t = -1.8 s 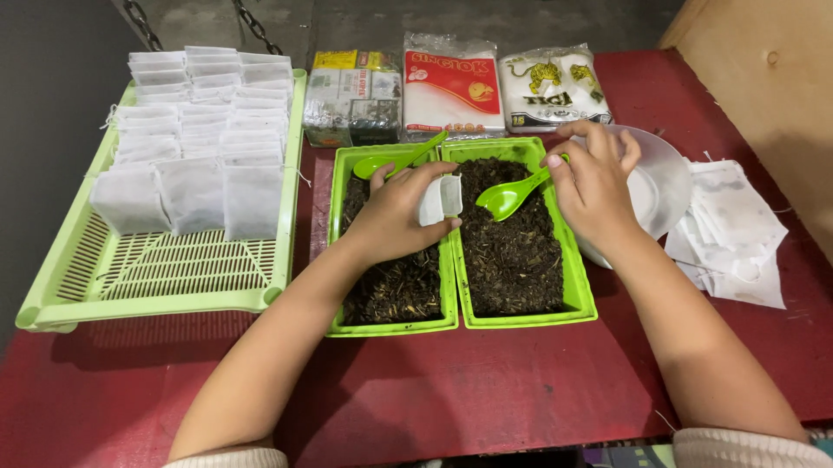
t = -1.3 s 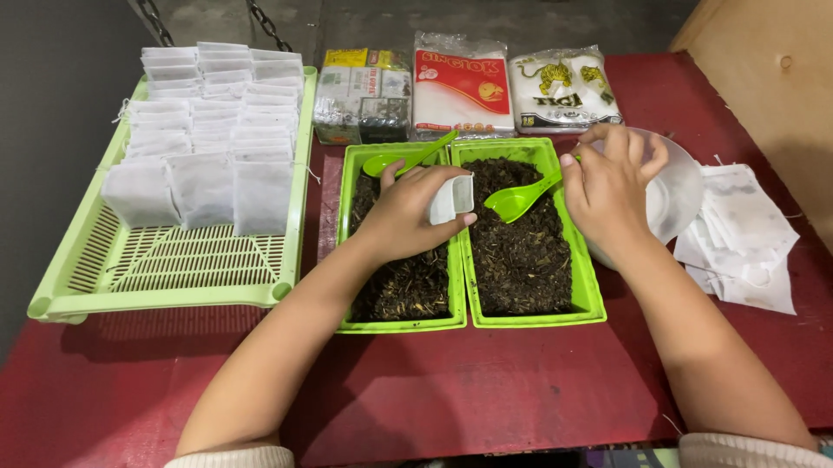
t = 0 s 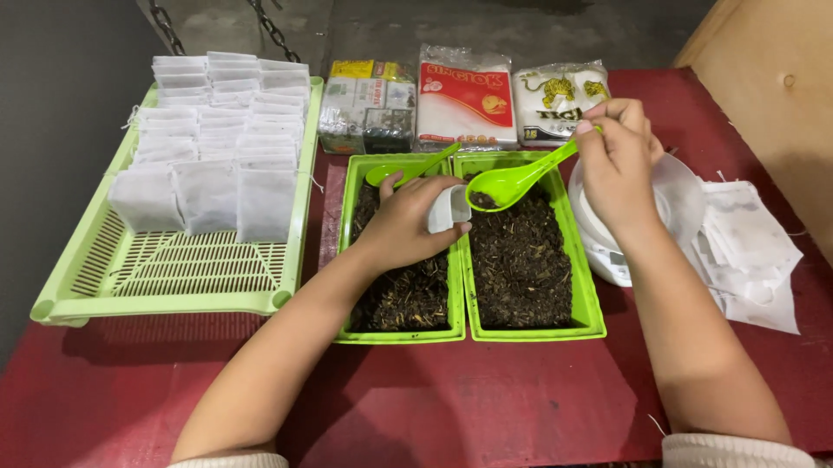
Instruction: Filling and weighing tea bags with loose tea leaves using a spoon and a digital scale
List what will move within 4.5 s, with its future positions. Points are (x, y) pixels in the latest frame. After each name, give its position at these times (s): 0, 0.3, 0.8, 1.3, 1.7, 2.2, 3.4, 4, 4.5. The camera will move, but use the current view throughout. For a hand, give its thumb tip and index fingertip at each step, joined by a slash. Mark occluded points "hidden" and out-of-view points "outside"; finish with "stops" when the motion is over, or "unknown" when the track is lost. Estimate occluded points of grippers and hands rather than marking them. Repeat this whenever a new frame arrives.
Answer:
green plastic spoon: (523, 177) (508, 179) (483, 186) (520, 183) (533, 190) (538, 176) (521, 240) (530, 254) (532, 202)
white drawstring tea bag: (448, 209) (441, 210) (439, 200) (431, 184) (436, 188) (439, 191) stops
left hand: (464, 229)/(464, 182) (462, 230)/(458, 186) (465, 219)/(461, 187) (450, 200)/(439, 176) (452, 209)/(443, 171) (454, 212)/(447, 174) stops
right hand: (583, 127)/(579, 149) (563, 137)/(570, 156) (503, 228)/(515, 201) (579, 143)/(580, 156) (568, 157)/(580, 160) (575, 153)/(588, 158) (543, 196)/(548, 195) (545, 209)/(548, 209) (554, 174)/(570, 174)

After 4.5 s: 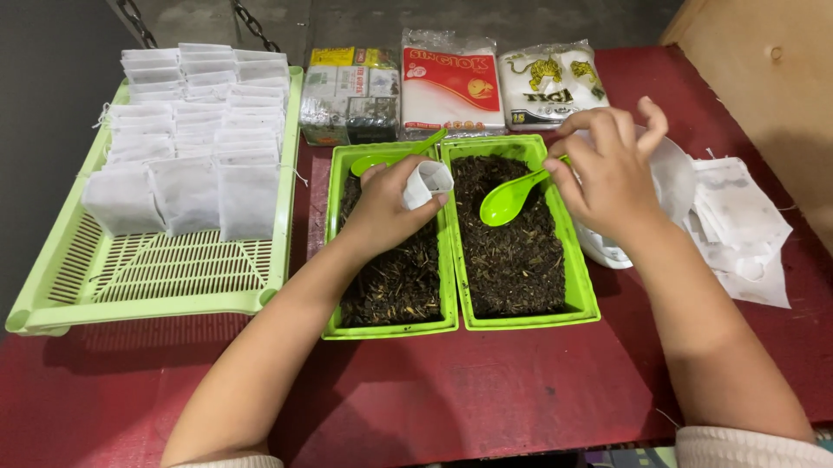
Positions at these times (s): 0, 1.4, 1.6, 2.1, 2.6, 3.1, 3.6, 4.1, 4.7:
green plastic spoon: (521, 189) (520, 169) (497, 172) (511, 151) (526, 189) (522, 201) (521, 208) (531, 185) (510, 125)
white drawstring tea bag: (427, 185) (437, 200) (430, 201) (415, 169) (399, 177) (400, 178) (403, 178) (407, 177) (416, 174)
left hand: (442, 201)/(436, 168) (453, 220)/(454, 178) (449, 220)/(449, 180) (443, 188)/(432, 154) (408, 157)/(417, 144) (406, 162)/(419, 144) (410, 166)/(421, 146) (419, 170)/(426, 146) (436, 187)/(439, 159)
right hand: (542, 159)/(558, 158) (573, 130)/(575, 146) (557, 144)/(560, 162) (591, 168)/(592, 171) (552, 158)/(572, 164) (546, 162)/(559, 164) (548, 163)/(557, 166) (572, 141)/(578, 150) (565, 69)/(566, 93)

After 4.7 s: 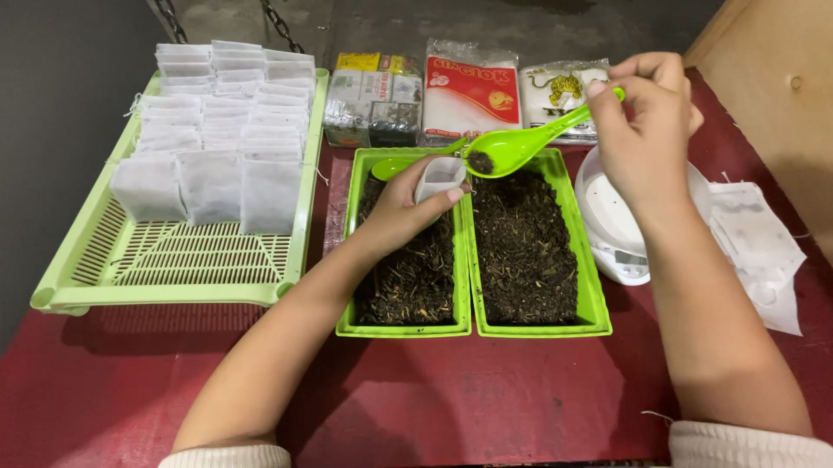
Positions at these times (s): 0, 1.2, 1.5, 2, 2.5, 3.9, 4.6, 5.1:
green plastic spoon: (535, 138) (540, 212) (523, 221) (526, 238) (554, 221) (546, 221) (545, 205) (520, 140)
right hand: (593, 87)/(593, 110) (568, 173)/(581, 174) (558, 181)/(567, 186) (551, 195)/(560, 195) (580, 184)/(583, 184) (581, 172)/(583, 185) (583, 165)/(585, 168) (582, 93)/(579, 108)

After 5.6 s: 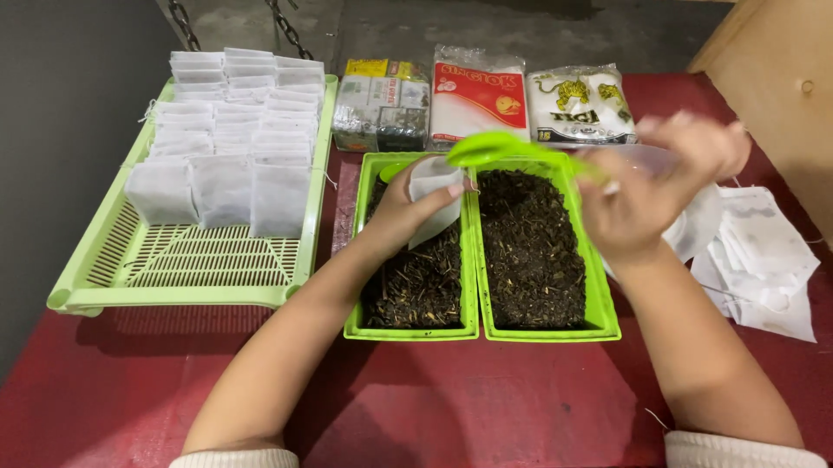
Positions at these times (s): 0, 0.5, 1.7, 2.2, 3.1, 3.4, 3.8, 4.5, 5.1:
green plastic spoon: (518, 149) (529, 179) (564, 168) stops
white drawstring tea bag: (435, 198) (445, 207) (469, 180) (481, 195) (480, 193) (485, 190) (478, 181) (473, 198) (453, 174)
left hand: (459, 192)/(453, 163) (446, 179)/(464, 169) (469, 201)/(464, 187) (474, 212)/(469, 203) (472, 202)/(469, 189) (477, 216)/(471, 194) (474, 208)/(468, 182) (469, 211)/(469, 188) (431, 179)/(444, 166)
right hand: (593, 183)/(584, 164) (562, 148)/(587, 122) (477, 218)/(476, 199) (494, 194)/(504, 177) (495, 198)/(498, 165) (499, 192)/(496, 181) (478, 218)/(482, 186) (485, 219)/(484, 177) (511, 192)/(512, 165)

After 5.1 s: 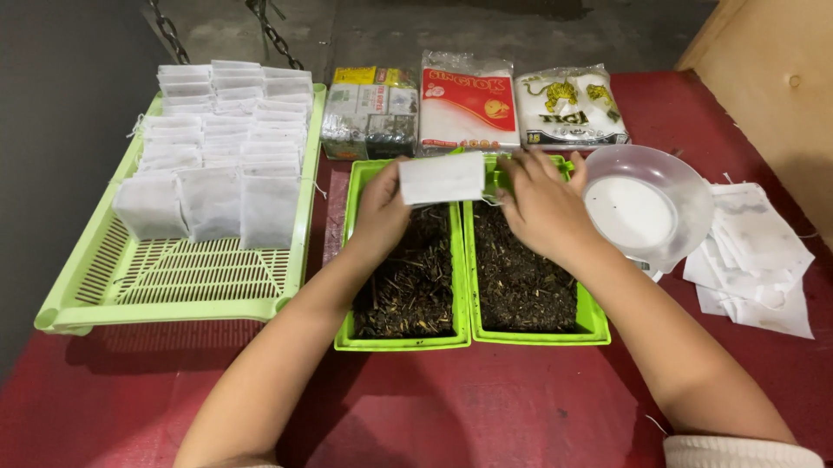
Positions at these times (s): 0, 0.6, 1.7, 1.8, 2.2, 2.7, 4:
white drawstring tea bag: (441, 178) (435, 176) (474, 201) (479, 202) (470, 192) (463, 193) (471, 194)
left hand: (420, 184)/(433, 170) (406, 174)/(421, 170) (463, 225)/(467, 221) (467, 228)/(469, 222) (460, 198)/(462, 200) (465, 219)/(459, 189) (466, 218)/(465, 201)
right hand: (500, 194)/(502, 167) (481, 226)/(476, 215) (502, 194)/(493, 211) (501, 183)/(494, 207) (484, 196)/(478, 200) (474, 224)/(466, 196) (478, 217)/(469, 200)

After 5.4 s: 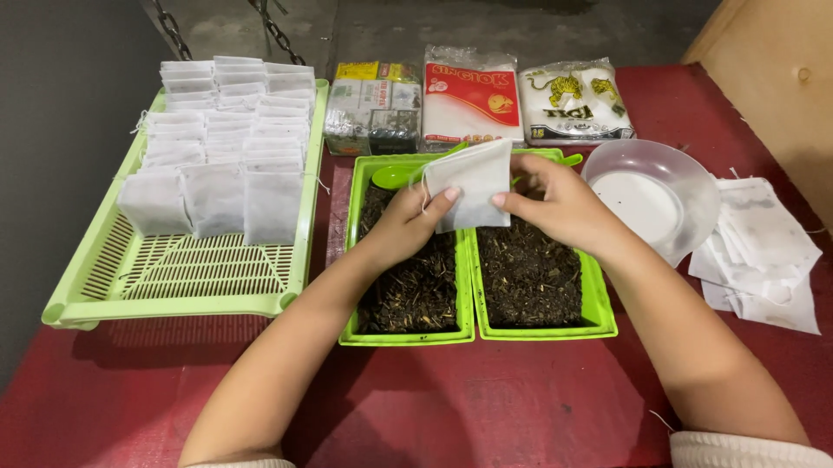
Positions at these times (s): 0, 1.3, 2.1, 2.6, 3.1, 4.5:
white drawstring tea bag: (469, 186) (641, 157) (642, 183) stops
left hand: (456, 186)/(466, 198) (453, 189)/(457, 193) (455, 197)/(458, 204) (455, 198)/(458, 205) (457, 200)/(458, 207) (461, 204)/(462, 213)
right hand: (495, 199)/(490, 167) (662, 170)/(656, 162) (702, 161)/(704, 159) (699, 163)/(703, 159) (690, 166)/(700, 161) (645, 165)/(644, 167)

